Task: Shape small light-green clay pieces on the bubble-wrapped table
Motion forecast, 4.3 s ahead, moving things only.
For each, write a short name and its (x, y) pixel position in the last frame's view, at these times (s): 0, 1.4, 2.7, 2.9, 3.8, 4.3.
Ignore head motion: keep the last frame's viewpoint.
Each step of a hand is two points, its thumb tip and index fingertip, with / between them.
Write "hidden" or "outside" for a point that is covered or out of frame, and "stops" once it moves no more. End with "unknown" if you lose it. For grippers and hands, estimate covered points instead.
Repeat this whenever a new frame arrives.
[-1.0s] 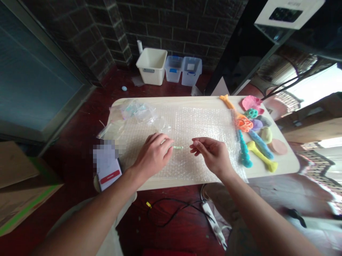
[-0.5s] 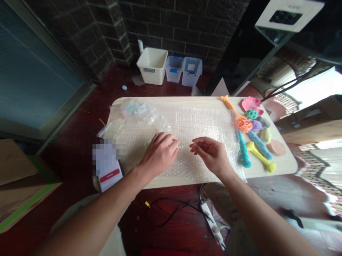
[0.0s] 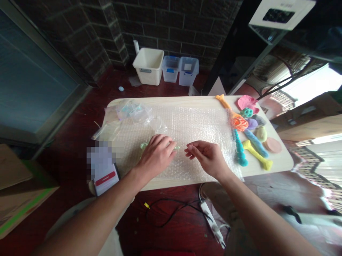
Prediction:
left hand: (175, 151)/(176, 146) (177, 150)/(180, 148) (181, 146)/(183, 146) stops

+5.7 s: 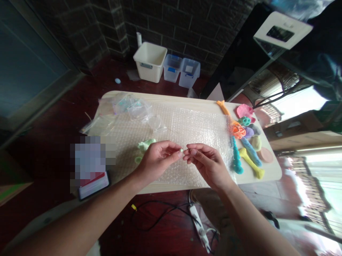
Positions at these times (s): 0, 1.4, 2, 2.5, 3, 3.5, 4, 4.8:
right hand: (192, 151)/(188, 147) (184, 156)/(184, 154) (186, 155)/(186, 153) (185, 156)/(184, 156) (185, 160)/(184, 154) stops

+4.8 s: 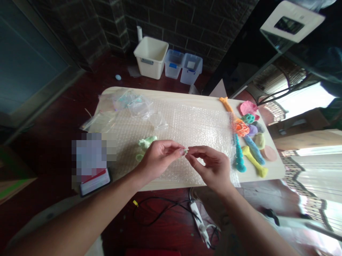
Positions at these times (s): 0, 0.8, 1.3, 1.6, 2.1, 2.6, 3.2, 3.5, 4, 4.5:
string of small light-green beads: (186, 151) (184, 148) (177, 145) (178, 145) hidden hidden hidden hidden hidden hidden
soft light-green crumpled strip: (144, 146) (144, 146) (147, 147) (157, 144) (162, 150) (165, 149) (162, 148) (161, 151) (163, 148) (165, 150)
left hand: (187, 151)/(187, 151) (163, 134)/(164, 131) (151, 142)/(149, 138) (158, 146)/(160, 142) (170, 153)/(174, 145) (164, 150)/(169, 150) (168, 149)/(173, 147) (172, 153)/(174, 151) (175, 151)/(175, 147) (171, 150)/(175, 150)
right hand: (188, 157)/(187, 152) (187, 152)/(186, 149) (184, 148)/(181, 148) (183, 150)/(180, 144) (173, 152)/(171, 147) (170, 154)/(166, 149) (173, 152)/(171, 147) (173, 156)/(171, 153) (174, 150)/(172, 146) (174, 154)/(172, 151)

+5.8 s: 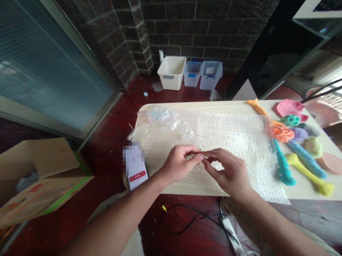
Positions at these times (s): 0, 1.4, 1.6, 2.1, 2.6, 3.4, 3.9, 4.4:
string of small light-green beads: hidden (205, 151) (206, 152) (205, 153) (206, 152) (209, 154) (213, 155) (216, 153)
soft light-green crumpled strip: (191, 156) (197, 168) (197, 169) (195, 172) (191, 164) stops
left hand: (204, 156)/(207, 158) (207, 160)/(208, 156) (207, 162)/(208, 159) (209, 164)/(207, 161) (197, 147)/(199, 148) (184, 143)/(186, 141) (207, 156)/(212, 152) (207, 152)/(210, 153)
right hand: (205, 161)/(202, 157) (207, 160)/(207, 161) (206, 161)/(207, 163) (209, 164)/(209, 165) (220, 146)/(216, 148) (233, 144)/(227, 150) (235, 157)/(233, 154) (243, 149)/(235, 154)

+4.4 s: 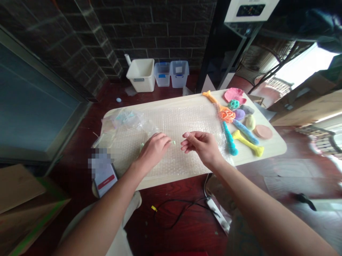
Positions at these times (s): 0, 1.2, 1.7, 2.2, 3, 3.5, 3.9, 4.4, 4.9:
string of small light-green beads: (173, 142) (149, 135) (153, 137) (152, 138) (153, 138) (153, 138) (154, 137) (158, 140) (162, 144)
left hand: (170, 143)/(173, 144) (151, 139)/(154, 132) (153, 138)/(156, 134) (155, 141)/(155, 136) (157, 144)/(157, 136) (157, 143)/(157, 136) (154, 139)/(157, 135) (159, 143)/(160, 141) (163, 146)/(164, 144)
right hand: (185, 134)/(184, 140) (162, 145)/(167, 151) (164, 145)/(164, 144) (162, 154)/(165, 149) (163, 149)/(169, 149) (167, 139)/(166, 144) (169, 138)/(168, 140) (164, 144)/(166, 143) (161, 148)/(164, 146)

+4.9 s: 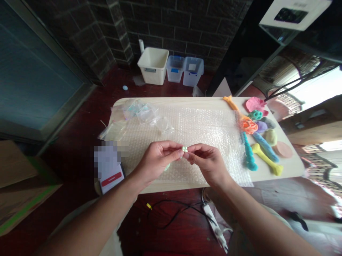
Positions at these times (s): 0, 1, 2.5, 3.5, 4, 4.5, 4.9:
string of small light-green beads: (185, 149) (191, 156) hidden hidden (163, 160) (164, 161) (164, 163)
left hand: (187, 152)/(185, 149) (188, 156)/(192, 155) (180, 150)/(184, 150) (164, 136)/(163, 138) (155, 128)/(154, 133) stops
right hand: (186, 154)/(186, 152) (200, 144)/(199, 147) (180, 151)/(184, 154) (183, 151)/(185, 153) (167, 163)/(172, 169) (170, 159)/(165, 158) (169, 160)/(165, 162)

